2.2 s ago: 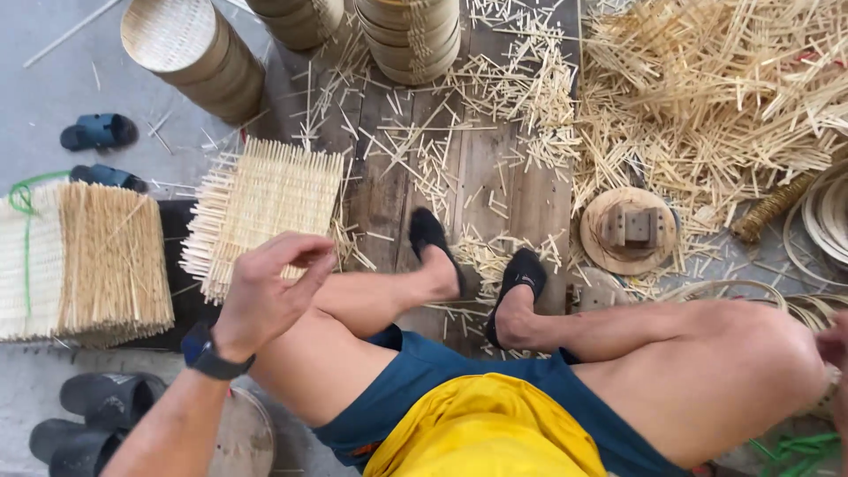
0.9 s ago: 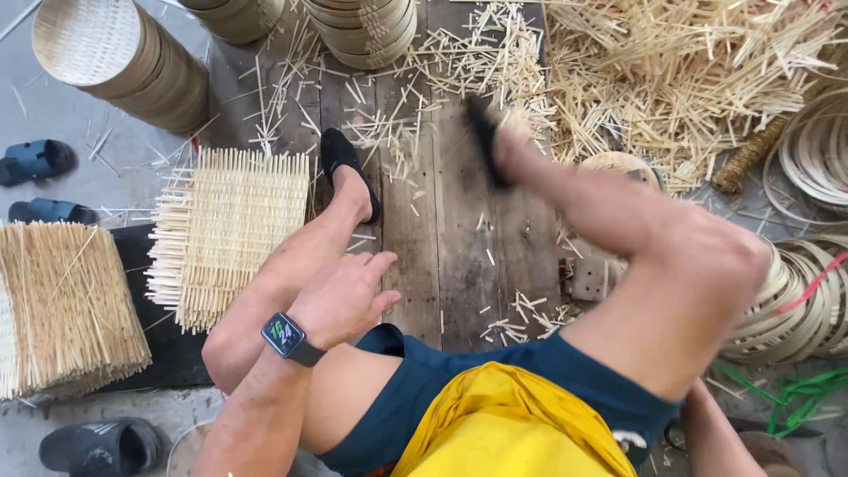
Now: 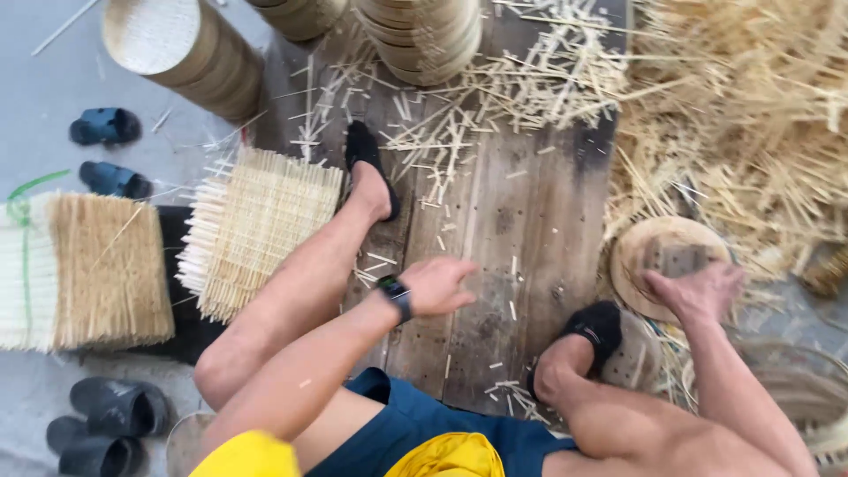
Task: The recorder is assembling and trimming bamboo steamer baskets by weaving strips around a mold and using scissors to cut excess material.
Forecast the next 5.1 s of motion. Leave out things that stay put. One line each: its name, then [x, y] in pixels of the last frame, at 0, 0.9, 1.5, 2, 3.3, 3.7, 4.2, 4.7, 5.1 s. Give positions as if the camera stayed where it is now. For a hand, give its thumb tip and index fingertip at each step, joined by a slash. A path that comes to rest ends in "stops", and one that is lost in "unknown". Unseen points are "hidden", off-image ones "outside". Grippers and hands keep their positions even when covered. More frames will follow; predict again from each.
round wooden mold: [669, 265] [556, 216] [552, 240] [540, 227] hidden hidden hidden hidden hidden
woven bamboo mat: [268, 232] [268, 232] [289, 219] [269, 119] [545, 222] [538, 232] stops
thin bamboo ring: hidden hidden hidden hidden [818, 418] outside outside outside outside
left hand: [465, 291]/[469, 262] [501, 218]/[502, 215] [339, 244]/[313, 226] [233, 197]/[236, 185] [476, 201]/[447, 173] [466, 181]/[438, 153] [461, 184]/[438, 160] [467, 179]/[444, 153] [589, 186]/[586, 159]
right hand: [652, 275]/[728, 261] [612, 210]/[573, 195] [587, 274]/[569, 282] [628, 261]/[610, 264] [756, 457]/[792, 437] [790, 380]/[808, 386] [825, 351]/[837, 355] outside outside

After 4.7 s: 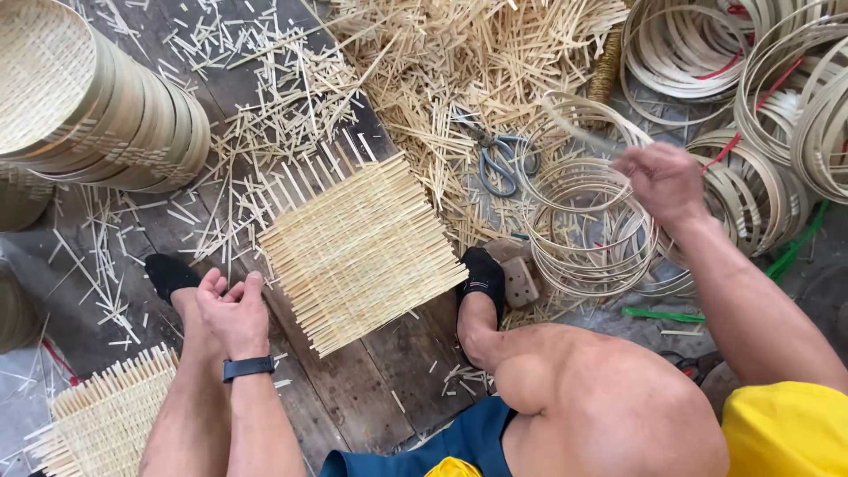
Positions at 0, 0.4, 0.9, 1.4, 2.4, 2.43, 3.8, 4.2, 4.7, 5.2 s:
thin bamboo ring: [596, 135] [673, 119] [401, 257] [398, 284] [321, 246] [314, 244] [359, 264] [363, 264] [359, 272] [357, 262]
left hand: [258, 273]/[218, 269] [324, 229]/[306, 206] [318, 244]/[335, 232] [259, 204]/[312, 255] [219, 232]/[235, 258] [212, 234]/[232, 257] [315, 301]/[306, 296] [318, 300]/[309, 298] [307, 292]/[306, 297] [326, 227]/[321, 218]
right hand: [622, 162]/[619, 160] [820, 39]/[780, 76] [388, 226]/[385, 168] [324, 243]/[316, 244] [344, 159]/[387, 187] [348, 161]/[388, 191] [387, 217]/[393, 214] [389, 218]/[396, 213] [389, 225]/[395, 217] [361, 335]/[329, 288]

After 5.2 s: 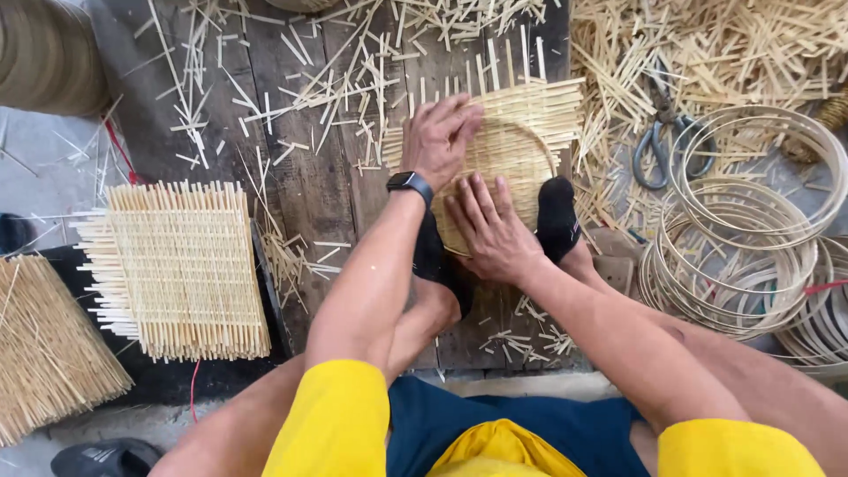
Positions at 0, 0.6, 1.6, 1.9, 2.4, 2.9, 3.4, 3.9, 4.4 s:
round wooden mold: hidden hidden hidden hidden [493, 159] [500, 156] [502, 175] [509, 181] [512, 180]
woven bamboo mat: [493, 159] [501, 153] [509, 195] [537, 178] [546, 167] [535, 153] [534, 177] [538, 181] [543, 179]
large metal scissors: [668, 127] [668, 127] [668, 127] [668, 127] [664, 133] [668, 163] [586, 159] [602, 163] [597, 167]
left hand: [481, 128]/[477, 113] [481, 112]/[483, 102] [487, 135]/[479, 122] [495, 201]/[509, 177] [525, 156]/[458, 132] [525, 197]/[517, 169] [517, 215]/[495, 138] [495, 230]/[519, 150] [534, 212]/[480, 146]
right hand: [456, 261]/[450, 198] [461, 241]/[453, 193] [654, 67]/[645, 75] [633, 230]/[630, 222] [646, 166]/[683, 143] [619, 210]/[630, 202] [598, 184]/[619, 163] [608, 172]/[629, 169] [595, 176]/[628, 160]

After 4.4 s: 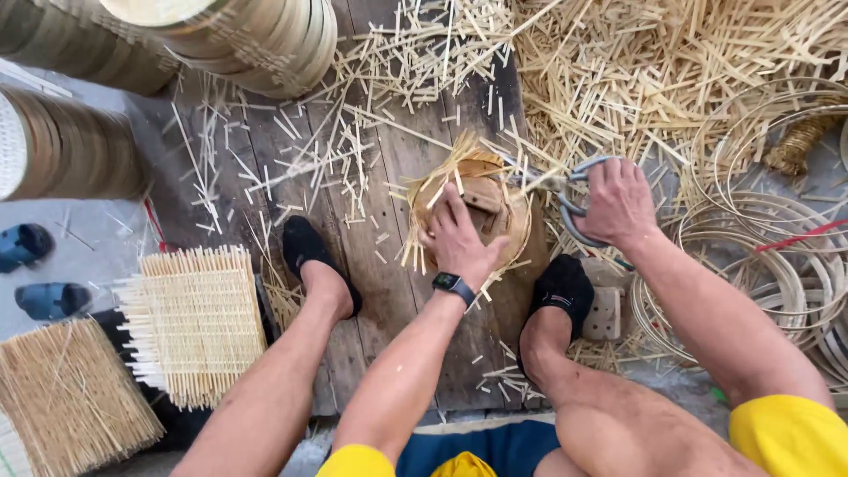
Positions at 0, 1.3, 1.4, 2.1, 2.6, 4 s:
large metal scissors: [563, 188] [595, 204] [566, 200] [565, 182] [573, 183] [532, 182]
left hand: [505, 236]/[442, 181] [505, 228]/[484, 178] [501, 232]/[491, 184] [483, 252]/[503, 218] [501, 233]/[475, 204] [502, 241]/[473, 181]
right hand: [568, 195]/[600, 176] [601, 226]/[634, 198] [573, 217]/[609, 203] [585, 186]/[588, 177] [590, 204]/[601, 188] [546, 198]/[576, 170]

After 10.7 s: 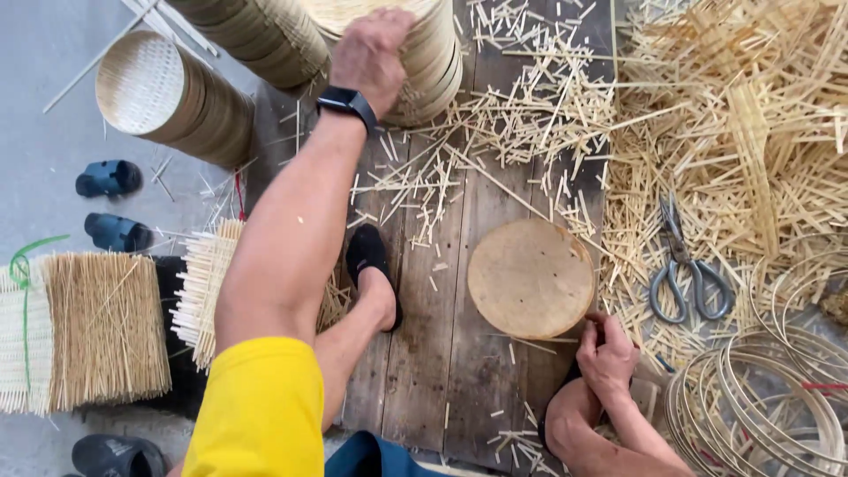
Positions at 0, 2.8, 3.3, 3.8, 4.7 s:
woven bamboo mat: [212, 285] [212, 285] [336, 284] [475, 283] [514, 245]
left hand: [388, 37]/[413, 28] [398, 208]/[402, 208] unknown

